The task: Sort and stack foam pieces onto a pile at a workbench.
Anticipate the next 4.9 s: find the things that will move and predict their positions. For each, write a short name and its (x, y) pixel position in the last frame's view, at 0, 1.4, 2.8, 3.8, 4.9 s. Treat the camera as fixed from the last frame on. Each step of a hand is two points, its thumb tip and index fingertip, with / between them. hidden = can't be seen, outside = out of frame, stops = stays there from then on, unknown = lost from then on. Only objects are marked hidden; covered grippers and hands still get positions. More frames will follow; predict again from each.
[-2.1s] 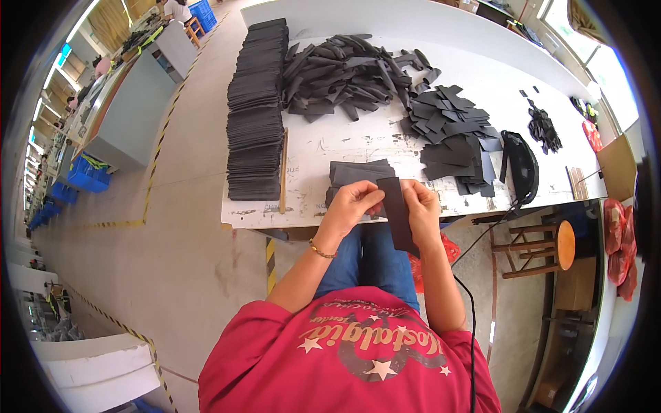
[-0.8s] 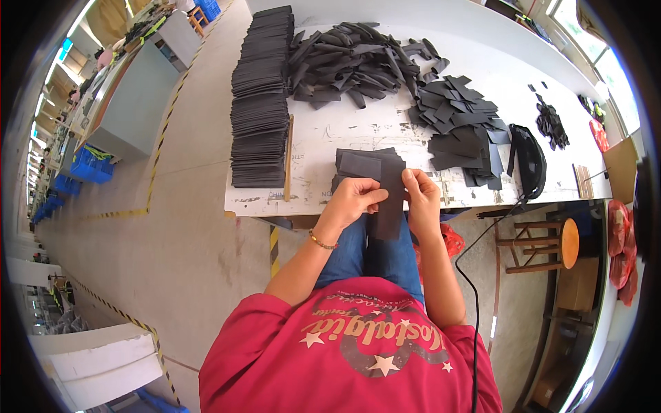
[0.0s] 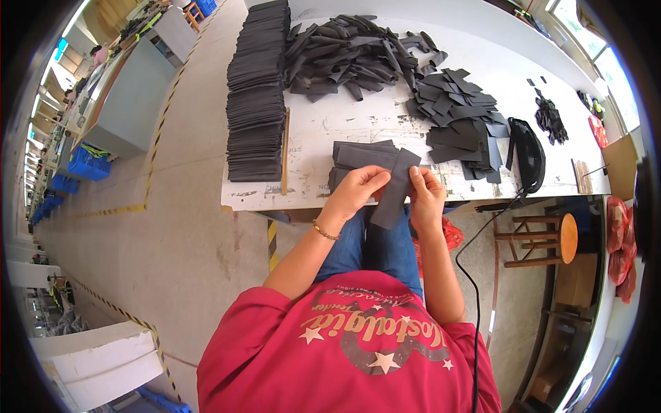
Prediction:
flat dark gray strip: (396, 188) (375, 190) (369, 186) stops
dark gray sleeve: hidden hidden (325, 104) (354, 120) (354, 125)
flat black insert strip: hidden hidden (437, 168) (408, 166) (396, 164)
left hand: (388, 179)/(390, 181) (351, 190)/(357, 191) (327, 108)/(330, 106) (359, 120)/(366, 121) (387, 130)/(398, 133)
right hand: (414, 168)/(408, 172) (407, 169)/(404, 173) (439, 175)/(437, 164) (403, 175)/(410, 156) (394, 173)/(405, 160)

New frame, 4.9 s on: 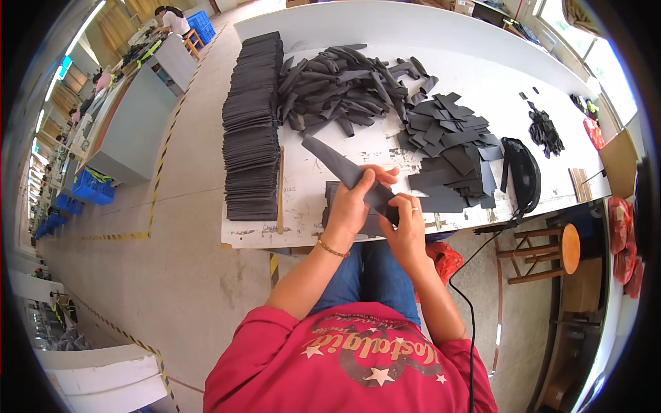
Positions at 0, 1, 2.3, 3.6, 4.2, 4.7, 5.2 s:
dark gray sleeve: (341, 167) (345, 179) (342, 195) (377, 150) stops
dark gray sleeve: hidden hidden hidden (306, 119) (337, 129) (342, 125) (352, 124)
flat black insert strip: hidden hidden hidden hidden hidden (431, 142) (393, 132)
flat black insert strip: hidden hidden hidden (430, 189) (436, 201) (438, 192) (438, 192)
left hand: (372, 171)/(384, 172) (356, 170)/(373, 165) (313, 177)/(319, 175) (303, 109)/(302, 119) (335, 121)/(340, 123) (346, 117)/(350, 122) (355, 114)/(361, 121)
right hand: (382, 211)/(392, 198) (385, 206)/(389, 203) (381, 205)/(385, 202) (438, 201)/(440, 190) (441, 208)/(440, 199) (426, 145)/(431, 135) (401, 143)/(401, 121)

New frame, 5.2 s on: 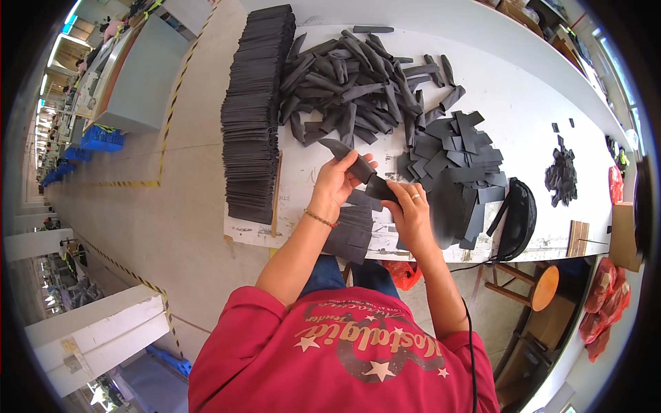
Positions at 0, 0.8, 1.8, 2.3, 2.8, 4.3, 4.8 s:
dark gray sleeve: (348, 159) (359, 143) (358, 153) (345, 164) (343, 155) (353, 177) (358, 175)
flat black insert strip: (382, 190) (381, 187) (391, 177) (385, 182) (386, 192) hidden hidden
left hand: (353, 151)/(359, 154) (368, 158)/(372, 151) (369, 161)/(376, 155) (372, 170)/(375, 157) (370, 159)/(382, 162) (331, 160)/(335, 154) (335, 161)/(342, 154)
right hand: (388, 201)/(392, 183) (379, 196)/(389, 174) (401, 188)/(397, 175) (380, 191)/(387, 174) (383, 205)/(393, 192) (393, 204)/(389, 198) (393, 202)/(394, 195)

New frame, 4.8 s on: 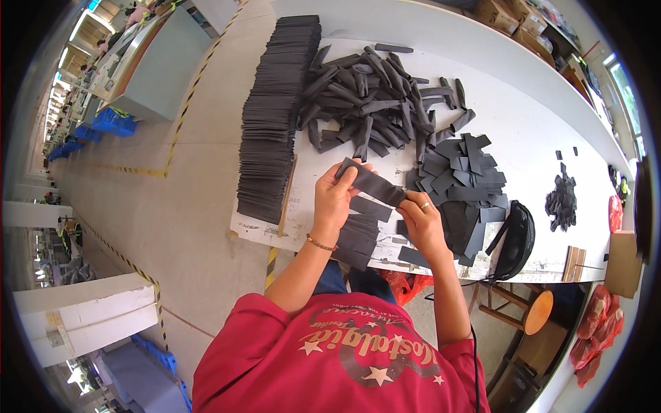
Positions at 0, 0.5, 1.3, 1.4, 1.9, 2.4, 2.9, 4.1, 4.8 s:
dark gray sleeve: (372, 183) (379, 178) (369, 178) (367, 179) (361, 179) (363, 179) (395, 185) (367, 204) (368, 199)
left hand: (352, 167)/(358, 161) (348, 166)/(354, 159) (352, 155)/(361, 143) (353, 155)/(366, 148) (353, 157)/(369, 154) (346, 155)/(363, 150) (282, 156)/(301, 155) (350, 192)/(342, 189) (372, 137)/(358, 136)
right hand: (401, 211)/(403, 204) (412, 187)/(413, 185) (395, 196)/(402, 204) (395, 195)/(401, 205) (392, 195)/(396, 202) (395, 188)/(392, 188) (428, 197)/(428, 199) (388, 210)/(393, 207) (386, 206)/(396, 200)

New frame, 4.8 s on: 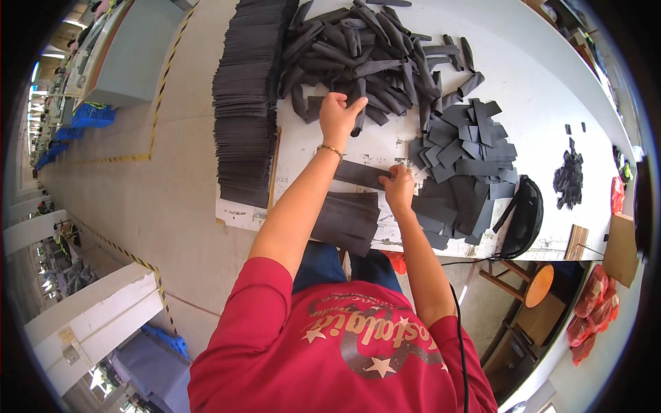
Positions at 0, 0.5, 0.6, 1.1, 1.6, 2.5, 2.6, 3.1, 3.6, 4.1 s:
dark gray sleeve: (358, 108) (393, 138) (406, 152) (363, 180) (374, 209) (372, 278) (374, 304) (333, 368) (306, 352) (310, 334)
flat black insert strip: hidden (435, 197) (435, 197) (434, 187) (402, 207) (387, 197) (388, 197) (386, 198) (371, 197) hidden
left hand: (363, 101)/(345, 101) (350, 127)/(348, 121) (352, 138)/(355, 131) (341, 149)/(333, 141) (353, 155)/(353, 151) (354, 165)/(360, 157) (355, 168)/(362, 158) (370, 179)/(373, 158) (356, 172)/(369, 165) (354, 164)/(366, 156)
right hand: (382, 177)/(393, 170) (429, 211)/(433, 203) (423, 213)/(428, 200) (437, 195)/(442, 181) (392, 214)/(410, 196) (391, 211)/(393, 192) (392, 208)/(394, 189) (380, 208)/(392, 180) (375, 209)/(382, 202) (372, 208)/(376, 201)

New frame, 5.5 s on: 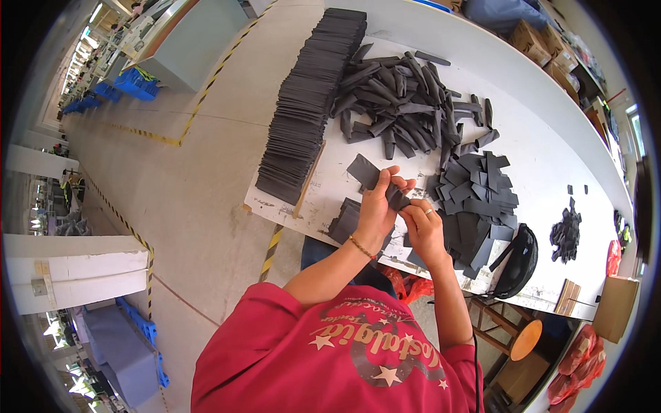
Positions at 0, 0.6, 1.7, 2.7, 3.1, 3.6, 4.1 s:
dark gray sleeve: (377, 182) (374, 179) (378, 183) (365, 180) (387, 181) (381, 200) (378, 199)
left hand: (383, 171)/(396, 169) (381, 168)/(394, 166) (381, 166)/(396, 164) (343, 153)/(352, 154) (363, 161)/(363, 161) (365, 175)/(362, 173) (353, 134)/(342, 128)
right hand: (403, 215)/(406, 210) (402, 206)/(404, 202) (399, 197)/(402, 196) (397, 192)/(401, 191) (415, 184)/(418, 185) (404, 202)/(409, 202) (431, 253)/(436, 239)

